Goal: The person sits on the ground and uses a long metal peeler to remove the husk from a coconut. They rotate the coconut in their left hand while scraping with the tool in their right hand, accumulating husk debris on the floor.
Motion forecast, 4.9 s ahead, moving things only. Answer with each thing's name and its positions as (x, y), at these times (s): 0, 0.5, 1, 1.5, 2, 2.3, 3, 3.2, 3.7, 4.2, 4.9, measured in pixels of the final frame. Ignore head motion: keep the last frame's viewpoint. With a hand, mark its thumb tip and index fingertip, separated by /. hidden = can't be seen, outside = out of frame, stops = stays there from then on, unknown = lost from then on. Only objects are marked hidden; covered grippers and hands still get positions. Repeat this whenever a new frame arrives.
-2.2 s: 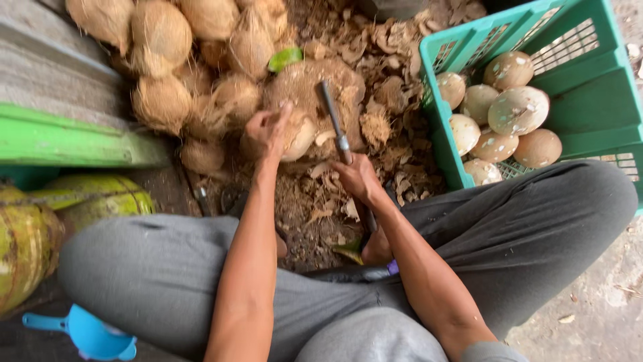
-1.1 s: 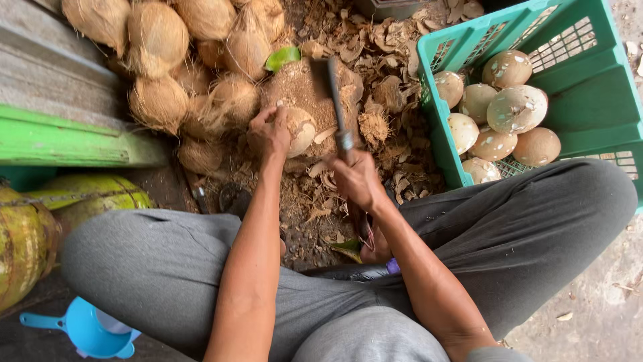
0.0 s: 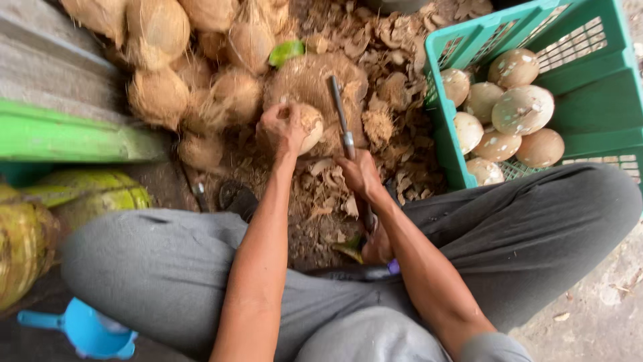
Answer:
long-handled metal peeling blade: (347, 140) (332, 147) (337, 154) (345, 143) (339, 155) (344, 154) (351, 144) (342, 147) (342, 154) (366, 129) (338, 157)
left hand: (292, 101)/(289, 107) (282, 96)/(285, 104) (282, 105)/(284, 113) (293, 115)/(275, 111) (286, 108)/(286, 109) (287, 108)/(285, 113) (294, 107)/(295, 119) (293, 102)/(293, 111) (290, 104)/(292, 112) (282, 108)/(282, 113) (277, 104)/(279, 107)
right hand: (333, 160)/(333, 166) (327, 164)/(332, 176) (330, 168)/(340, 179) (334, 159)/(343, 168) (333, 165)/(333, 170) (335, 157)/(344, 175) (333, 155)/(340, 171) (331, 157)/(338, 170) (335, 162)/(345, 174) (345, 146)/(354, 163) (328, 164)/(333, 177)

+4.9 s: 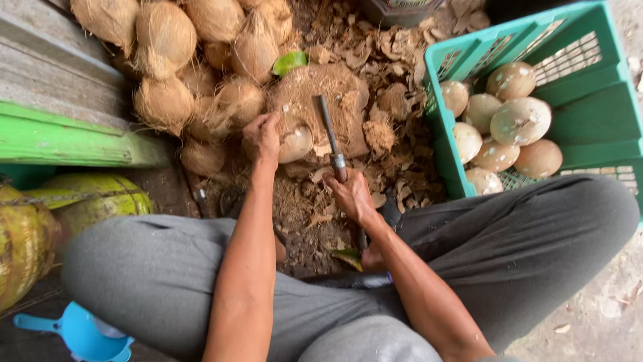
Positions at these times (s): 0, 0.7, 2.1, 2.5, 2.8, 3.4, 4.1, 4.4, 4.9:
partly shelled coconut: (287, 138) (285, 139) (296, 126) (294, 134) (293, 129) (290, 134) (293, 130) (292, 135) (293, 137)
long-handled metal peeling blade: (338, 161) (343, 152) (353, 151) (348, 157) (347, 143) (342, 152) (332, 157) (347, 161) (336, 161)
left hand: (278, 108)/(280, 111) (272, 120)/(272, 123) (284, 103)/(283, 110) (295, 114)/(286, 113) (283, 115)/(281, 121) (280, 109)/(280, 116) (282, 105)/(282, 122) (282, 112)/(284, 119) (283, 104)/(285, 119)
right hand: (328, 168)/(332, 181) (333, 171)/(336, 174) (335, 157)/(342, 172) (332, 158)/(337, 174) (331, 155)/(341, 172) (332, 169)/(337, 179) (325, 172)/(331, 181) (328, 163)/(333, 179) (326, 170)/(332, 183)

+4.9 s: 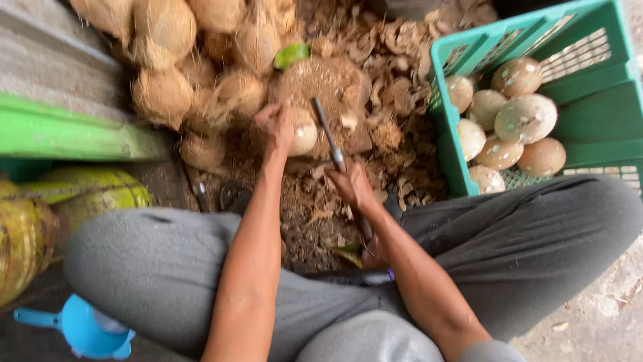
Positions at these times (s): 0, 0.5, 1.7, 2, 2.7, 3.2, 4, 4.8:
long-handled metal peeling blade: (337, 156) (337, 147) (332, 157) (378, 136) (357, 158) (343, 159) (351, 150) (341, 155)
left hand: (285, 98)/(286, 113) (275, 104)/(275, 109) (272, 99)/(264, 118) (286, 102)/(282, 116) (290, 106)/(288, 120) (291, 104)/(288, 116) (299, 107)/(297, 112) (291, 101)/(296, 114)
right hand: (327, 165)/(332, 178) (327, 167)/(336, 180) (326, 170)/(326, 176) (368, 150)/(374, 162) (338, 160)/(348, 180) (334, 168)/(338, 181) (340, 167)/(348, 177) (330, 165)/(337, 176)

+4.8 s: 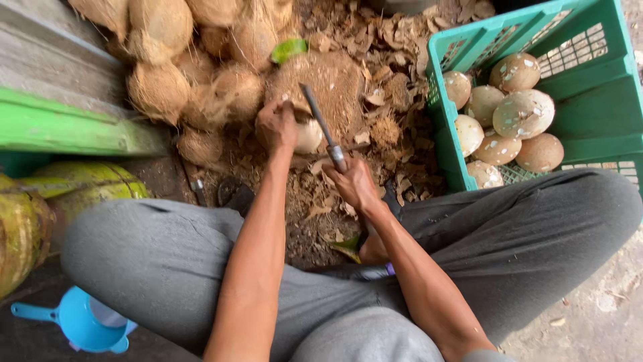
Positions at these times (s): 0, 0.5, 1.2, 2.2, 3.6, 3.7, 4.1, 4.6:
partly shelled coconut: (297, 129) (297, 135) (293, 138) (294, 130) (290, 138) (289, 142) (291, 145) (287, 151)
long-handled metal peeling blade: (336, 153) (342, 156) (347, 144) (334, 154) (337, 159) (337, 159) (336, 149) (332, 155)
left hand: (285, 101)/(290, 113) (284, 108)/(287, 124) (281, 116)/(284, 124) (280, 108)/(279, 113) (272, 114)/(277, 120) (272, 117)/(275, 124) (271, 125)/(267, 127) (267, 127)/(263, 130)
right hand: (325, 163)/(332, 174) (325, 162)/(330, 176) (331, 158)/(342, 174) (323, 166)/(334, 180) (330, 176)/(338, 187) (328, 172)/(339, 182) (324, 164)/(336, 178) (325, 171)/(334, 183)

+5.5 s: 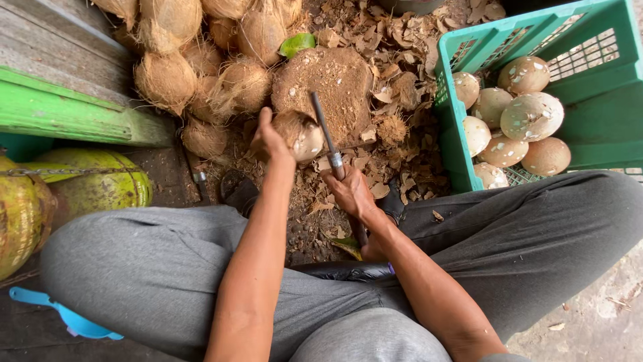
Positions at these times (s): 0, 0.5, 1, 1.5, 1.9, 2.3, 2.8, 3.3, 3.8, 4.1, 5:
long-handled metal peeling blade: (335, 160) (345, 154) (338, 153) (354, 144) (358, 142) (354, 144) (358, 147) (347, 145) (343, 148) (355, 144) (335, 159)
left hand: (273, 107)/(279, 124) (280, 105)/(285, 119) (283, 103)/(290, 112) (283, 103)/(292, 114) (289, 106)/(291, 113) (287, 109)/(290, 116) (288, 105)/(291, 111) (289, 108)/(290, 111) (282, 102)/(284, 110) (297, 111)/(279, 117) (281, 102)/(282, 115)
right hand: (326, 173)/(336, 186) (331, 162)/(337, 174) (328, 165)/(337, 175) (338, 160)/(343, 169) (339, 157)/(350, 173) (335, 159)/(338, 173) (338, 154)/(347, 167) (336, 156)/(347, 171) (333, 170)/(341, 178) (340, 159)/(348, 162) (328, 171)/(337, 181)

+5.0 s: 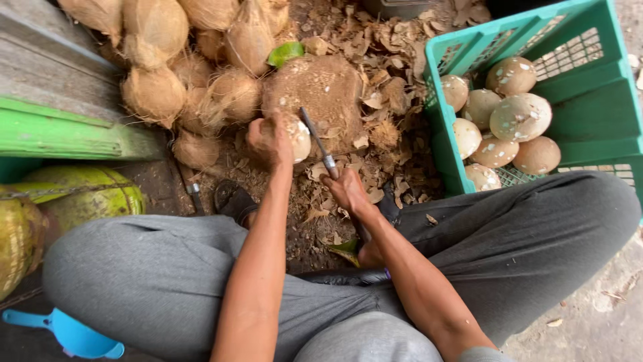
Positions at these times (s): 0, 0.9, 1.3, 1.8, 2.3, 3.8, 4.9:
long-handled metal peeling blade: (329, 162) (347, 140) (333, 152) (327, 160) (348, 138) (339, 149) (337, 146)
left hand: (272, 106)/(273, 119) (275, 104)/(270, 117) (269, 110)/(265, 117) (272, 118)/(266, 123) (279, 120)/(270, 118) (273, 106)/(270, 117) (264, 108)/(254, 128)
right hand: (322, 174)/(332, 183) (326, 158)/(332, 171) (324, 170)/(331, 176) (315, 181)/(326, 190) (328, 155)/(334, 170) (326, 159)/(331, 169) (330, 167)/(343, 173)

